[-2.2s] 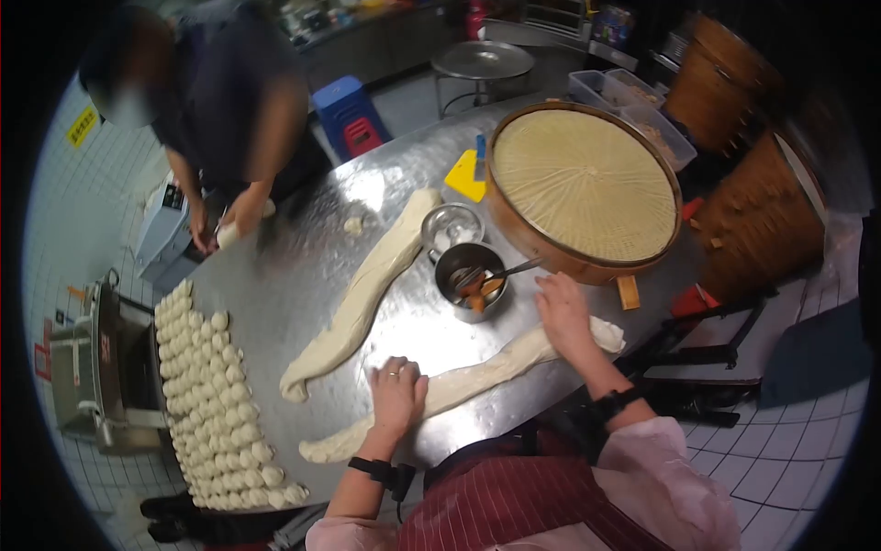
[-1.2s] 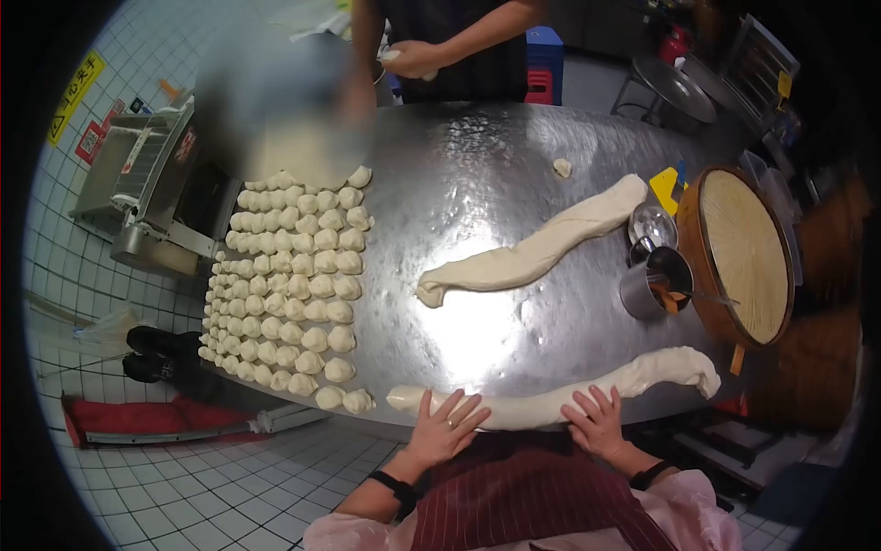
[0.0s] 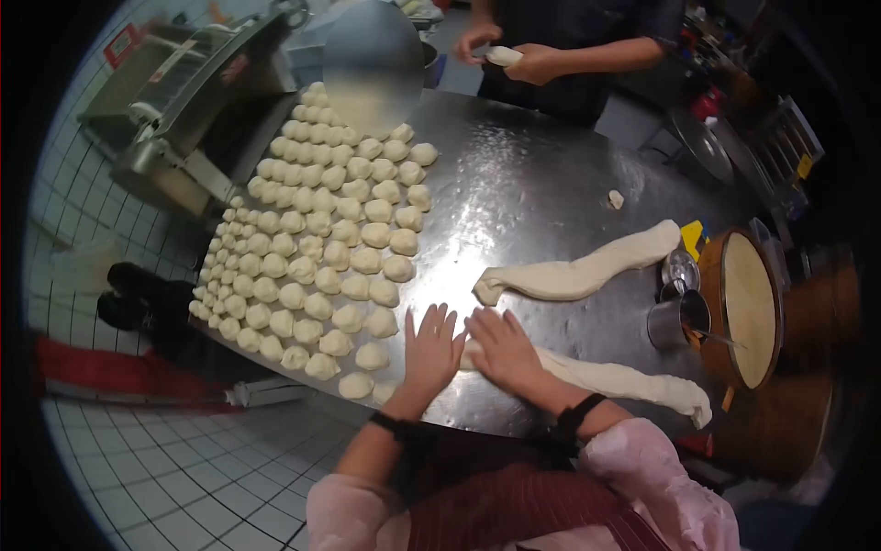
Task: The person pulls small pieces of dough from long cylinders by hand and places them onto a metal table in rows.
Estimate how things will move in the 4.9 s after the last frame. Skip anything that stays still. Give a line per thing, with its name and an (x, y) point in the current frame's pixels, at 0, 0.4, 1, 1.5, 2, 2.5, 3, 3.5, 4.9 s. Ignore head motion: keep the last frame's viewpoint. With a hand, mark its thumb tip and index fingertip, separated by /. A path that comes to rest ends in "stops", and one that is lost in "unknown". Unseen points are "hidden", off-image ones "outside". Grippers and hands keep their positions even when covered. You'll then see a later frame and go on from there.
long dough cylinder: (571, 372) (573, 372) (539, 400) (515, 410) (514, 412) (501, 410) (537, 395) (544, 391) (567, 378)
small dough piece: hidden hidden hidden (448, 389) (416, 341) (402, 370) stops
left hand: (461, 340)/(454, 317) (417, 366)/(418, 362) (465, 383)/(454, 369) (487, 391)/(454, 365) (491, 408)/(485, 403) (437, 400)/(444, 401) (464, 373)/(450, 359) (496, 374)/(494, 366) (524, 353)/(518, 349)
right hand: (472, 364)/(468, 333) (469, 371)/(466, 344) (483, 412)/(447, 355) (444, 419)/(419, 389) (413, 359)/(404, 334) (411, 379)/(399, 356) (471, 416)/(436, 384) (461, 363)/(440, 336) (486, 375)/(473, 341)

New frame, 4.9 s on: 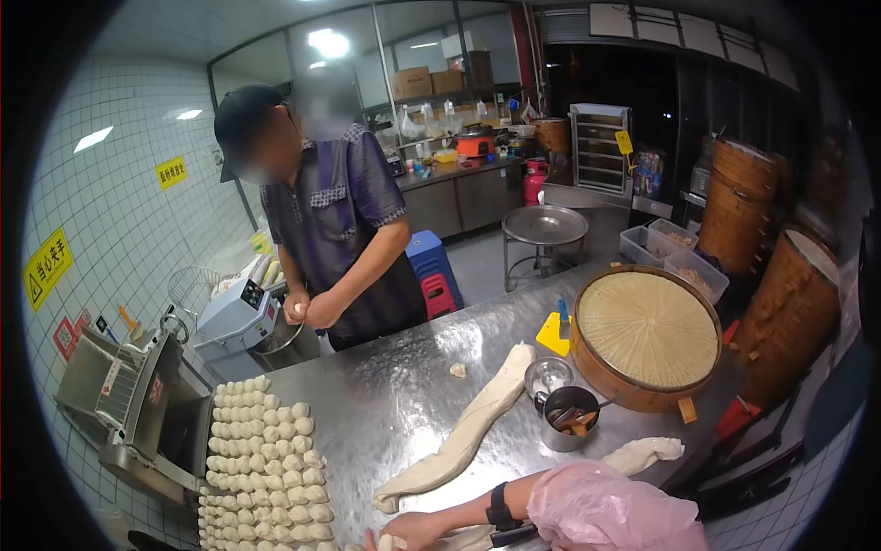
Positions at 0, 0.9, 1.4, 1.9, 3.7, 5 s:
long dough cylinder: (475, 536) outside outside outside (482, 537) (476, 521)
small dough piece: hidden hidden hidden hidden (361, 475) (336, 492)
left hand: (411, 539)/(410, 538) outside outside (401, 547)/(380, 535) (404, 541)/(403, 541) (413, 532)/(412, 525)
right hand: outside/(386, 544) (344, 532)/(333, 521) (346, 536)/(335, 528) outside/(376, 547) (361, 492)/(355, 479) (411, 547)/(388, 528)

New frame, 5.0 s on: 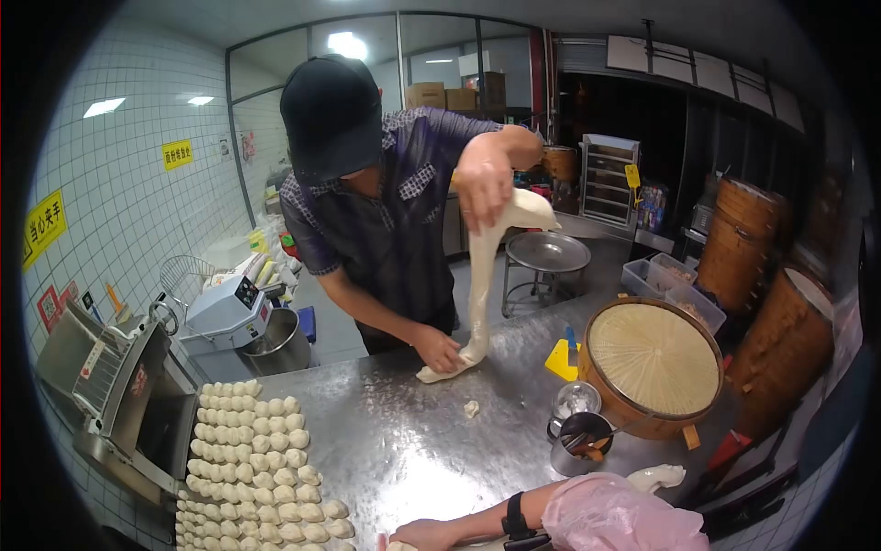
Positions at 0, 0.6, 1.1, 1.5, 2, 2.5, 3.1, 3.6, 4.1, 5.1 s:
long dough cylinder: (489, 545) outside outside outside outside outside outside outside outside outside
small dough piece: hidden (351, 482) (334, 491) stops
small dough piece: hidden hidden hidden hidden hidden hidden (359, 513) (338, 463) (326, 474) (328, 471)
left hand: outside/(420, 550) outside outside unknown
right hand: outside (354, 500)/(342, 482) (366, 505)/(353, 487) unknown

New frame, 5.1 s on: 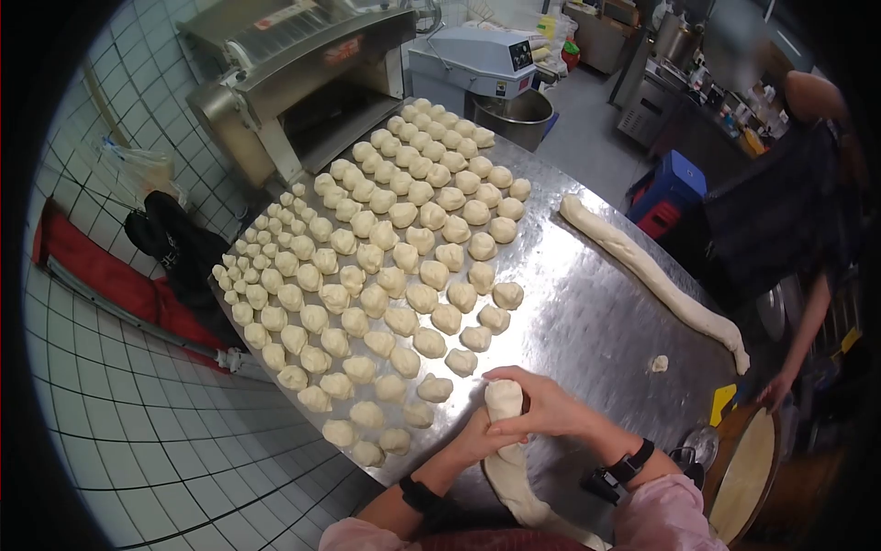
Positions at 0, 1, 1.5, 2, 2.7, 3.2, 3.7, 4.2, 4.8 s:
long dough cylinder: (518, 496) (514, 472) (527, 495) (527, 490) (527, 482) (540, 502) (542, 515) (529, 494) (543, 518)
small dough piece: (504, 397) (508, 269) stops
small dough piece: hidden hidden (496, 404) (514, 352) (534, 288) stops
small dough piece: hidden hidden hidden hidden hidden (513, 416) (537, 351) (529, 324) (527, 326)
left hand: (525, 434)/(528, 410) (501, 413)/(500, 411) (508, 407)/(495, 379) (527, 444)/(533, 423) (494, 416)/(492, 417) (521, 416)/(508, 385) (557, 483)/(561, 469) (489, 424)/(497, 417) (533, 472)/(537, 432)
right hand: (494, 426)/(491, 378) (511, 283)/(506, 258) (495, 442)/(493, 408) (510, 423)/(515, 383) (532, 302)/(542, 276) (505, 445)/(505, 402) (530, 360)/(541, 335) (528, 355)/(539, 321) (503, 450)/(506, 422)

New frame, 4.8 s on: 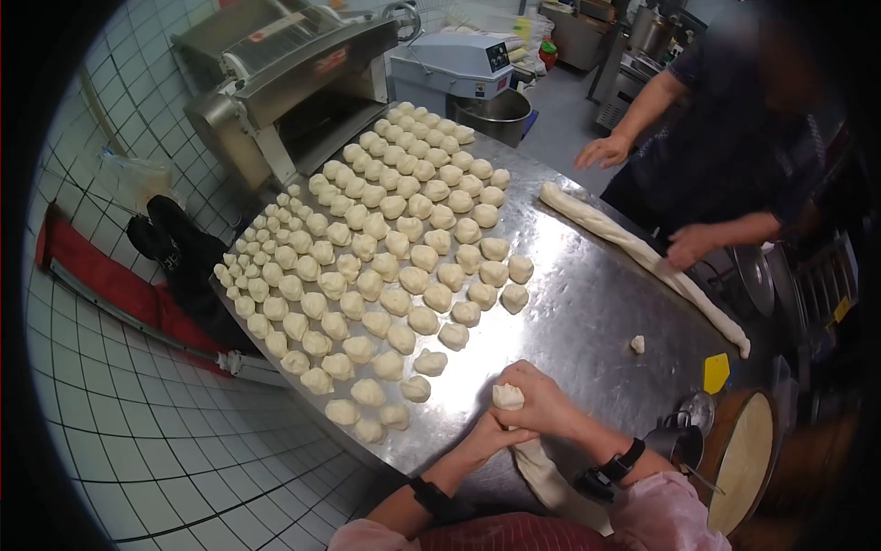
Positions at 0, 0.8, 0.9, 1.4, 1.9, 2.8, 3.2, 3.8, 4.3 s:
long dough cylinder: (544, 479) (533, 473) (532, 476) (558, 506) (532, 502) (543, 508) (531, 519) (536, 512) (539, 515)
small dough piece: (507, 397) (497, 324) stops
small dough piece: hidden hidden hidden (515, 433) (492, 351) (481, 350) stops
small dough piece: hidden hidden hidden hidden hidden (492, 447) (477, 362) (464, 375) (464, 375)
small dough piece: hidden hidden hidden hidden hidden hidden hidden (469, 457) (487, 449)
left hand: (529, 435)/(530, 397) (475, 406)/(477, 404) (478, 408)/(478, 400) (534, 460)/(521, 410) (484, 453)/(479, 446) (512, 470)/(507, 435) (497, 483)/(496, 475) (483, 455)/(475, 428) (513, 480)/(516, 452)
right hand: (498, 412)/(499, 385) (498, 355)/(506, 319) (500, 407)/(503, 365) (506, 455)/(501, 427) (488, 361)/(493, 335) (484, 467)/(482, 439) (472, 381)/(475, 351) (481, 489)/(472, 443) (479, 463)/(480, 440)

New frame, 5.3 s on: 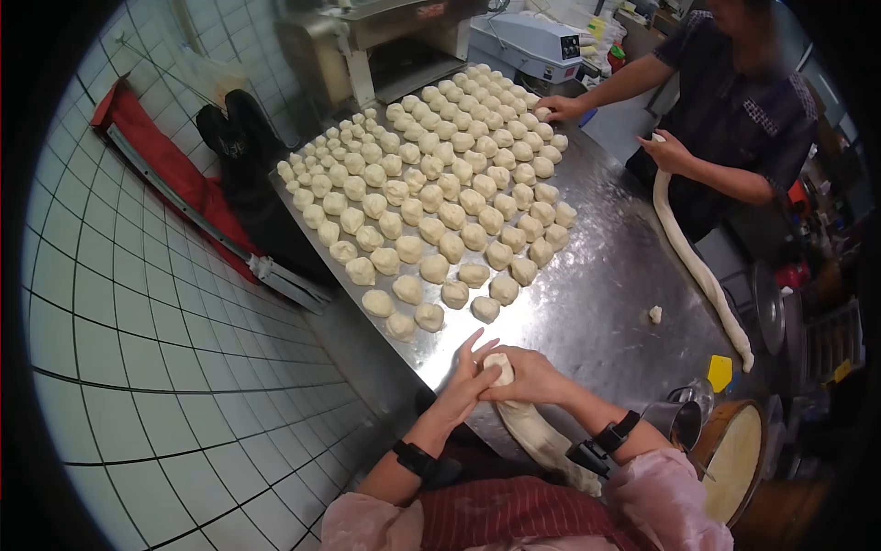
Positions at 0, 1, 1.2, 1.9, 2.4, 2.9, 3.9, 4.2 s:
long dough cylinder: (540, 438) (508, 425) (507, 422) (527, 439) (533, 458) (500, 437) (523, 451) (517, 446)
small dough piece: (497, 368) (464, 333) (450, 325) (459, 326) stops
small dough piece: hidden hidden hidden (477, 381) (459, 320) (431, 349) stops
left hand: (500, 371)/(496, 343) (462, 375)/(465, 377) (469, 374)/(471, 375) (487, 398)/(477, 360) (506, 429)/(504, 415) (458, 400)/(461, 388) (512, 422)/(510, 410) (488, 414)/(490, 406)
right hand: (486, 399)/(485, 359) (473, 349)/(470, 314) (464, 338)/(463, 317) (473, 406)/(469, 372) (449, 339)/(452, 310) (452, 376)/(446, 337) (468, 372)/(467, 342) (470, 385)/(466, 349)

